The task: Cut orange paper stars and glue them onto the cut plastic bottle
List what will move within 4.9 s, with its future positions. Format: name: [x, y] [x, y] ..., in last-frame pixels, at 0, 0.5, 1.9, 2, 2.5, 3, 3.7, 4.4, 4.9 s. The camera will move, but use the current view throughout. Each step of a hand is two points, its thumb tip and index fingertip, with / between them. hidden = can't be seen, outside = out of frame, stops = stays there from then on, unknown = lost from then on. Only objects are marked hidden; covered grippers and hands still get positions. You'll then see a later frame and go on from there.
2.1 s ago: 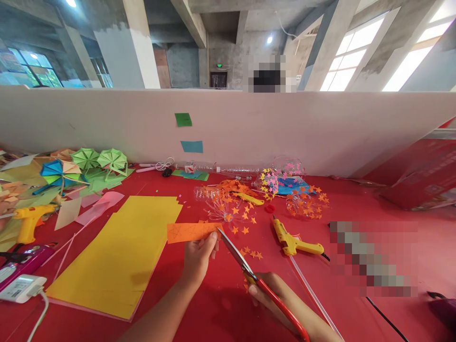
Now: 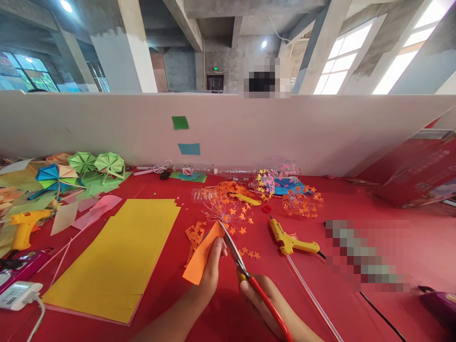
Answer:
orange paper strip: [203, 253] [199, 250] [193, 218] stops
left hand: [218, 237]/[223, 253] [216, 235]/[219, 251] [213, 229]/[213, 245] [213, 230]/[213, 245] [212, 229]/[212, 247] [212, 229]/[212, 247] [213, 229]/[211, 247] [212, 230]/[210, 247] [213, 229]/[211, 243]

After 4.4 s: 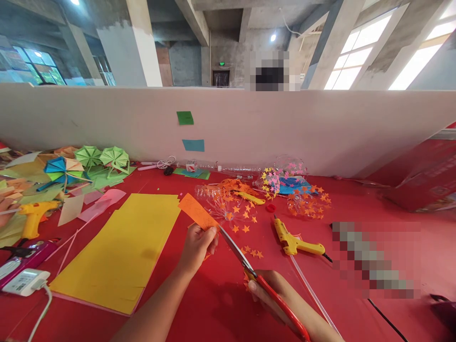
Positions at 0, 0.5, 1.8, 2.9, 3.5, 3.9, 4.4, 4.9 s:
orange paper strip: [198, 213] [198, 212] [201, 210] [207, 206] [199, 224] stops
left hand: [215, 227]/[213, 244] [216, 226]/[214, 240] [215, 227]/[212, 240] [215, 224]/[213, 234] [221, 230]/[219, 243] [221, 231]/[219, 245] stops

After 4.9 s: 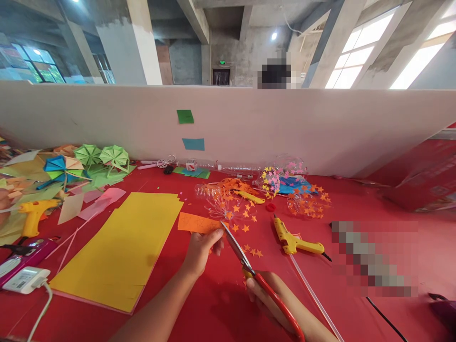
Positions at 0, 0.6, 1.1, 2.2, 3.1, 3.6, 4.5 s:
orange paper strip: [199, 224] [208, 206] [214, 202] [230, 205] [235, 214] [235, 215] [216, 204]
left hand: [221, 229]/[220, 246] [217, 224]/[216, 233] [219, 224]/[220, 235] [216, 224]/[216, 235] [215, 225]/[212, 234] [214, 225]/[211, 234] [218, 230]/[216, 241]

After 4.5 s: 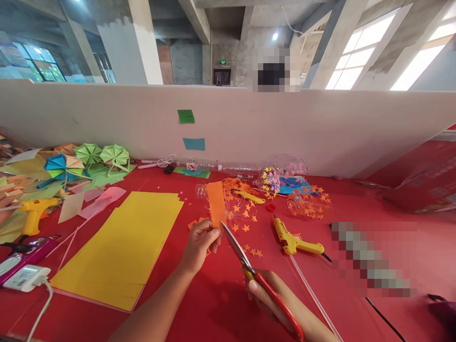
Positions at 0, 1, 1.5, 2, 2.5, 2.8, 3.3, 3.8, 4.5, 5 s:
orange paper strip: [217, 204] [226, 205] [237, 214] [227, 206] [228, 206] [230, 206] [240, 220] [239, 223] [239, 234] [240, 239]
left hand: [218, 229]/[216, 241] [216, 228]/[214, 239] [216, 225]/[215, 236] [220, 228]/[220, 239] [218, 227]/[217, 240] [218, 228]/[217, 239] [215, 223]/[214, 233] stops

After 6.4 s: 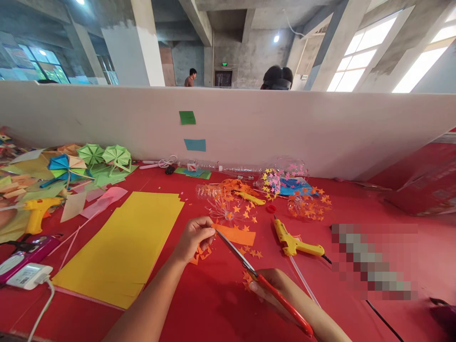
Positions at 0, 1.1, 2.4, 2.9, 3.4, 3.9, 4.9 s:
red-handled scissors: [254, 272] [251, 272] [251, 273] [251, 274] [255, 271] [265, 258] [271, 258]
orange paper strip: [236, 236] [237, 222] [241, 222] [240, 230] [234, 244] [222, 262] [222, 262]
small orange paper star cutout: hidden hidden hidden hidden [215, 224] [223, 238] [250, 266]
left hand: [214, 229]/[210, 237] [217, 227]/[213, 242] [218, 229]/[217, 234] [221, 233]/[219, 238] [215, 229]/[210, 235] [222, 246]/[214, 250] [249, 264]/[250, 272]
right hand: [244, 287]/[267, 296] [248, 284]/[262, 299] [240, 282]/[259, 294] [245, 283]/[257, 301] [248, 279]/[262, 298] [250, 264]/[268, 282] [252, 263]/[263, 274]

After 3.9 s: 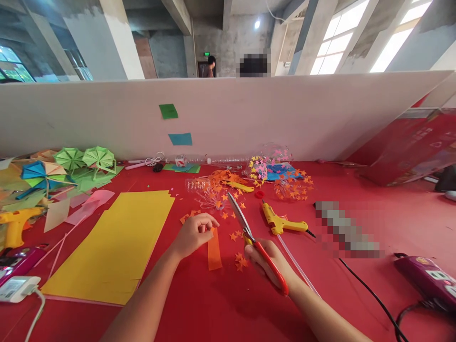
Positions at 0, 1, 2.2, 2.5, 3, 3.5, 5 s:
red-handled scissors: [252, 239] [258, 238] [243, 252] stops
small orange paper star cutout: [213, 226] [240, 248] [210, 218] stops
left hand: [212, 234]/[205, 238] [238, 246]/[240, 254] [208, 216]/[211, 225] [209, 216]/[211, 226] [209, 217]/[210, 226] stops
right hand: [239, 246]/[257, 261] [241, 245]/[252, 253] [233, 267]/[250, 271] [233, 265]/[250, 273] [235, 264]/[251, 275] [235, 263]/[251, 275] [234, 265]/[253, 271]

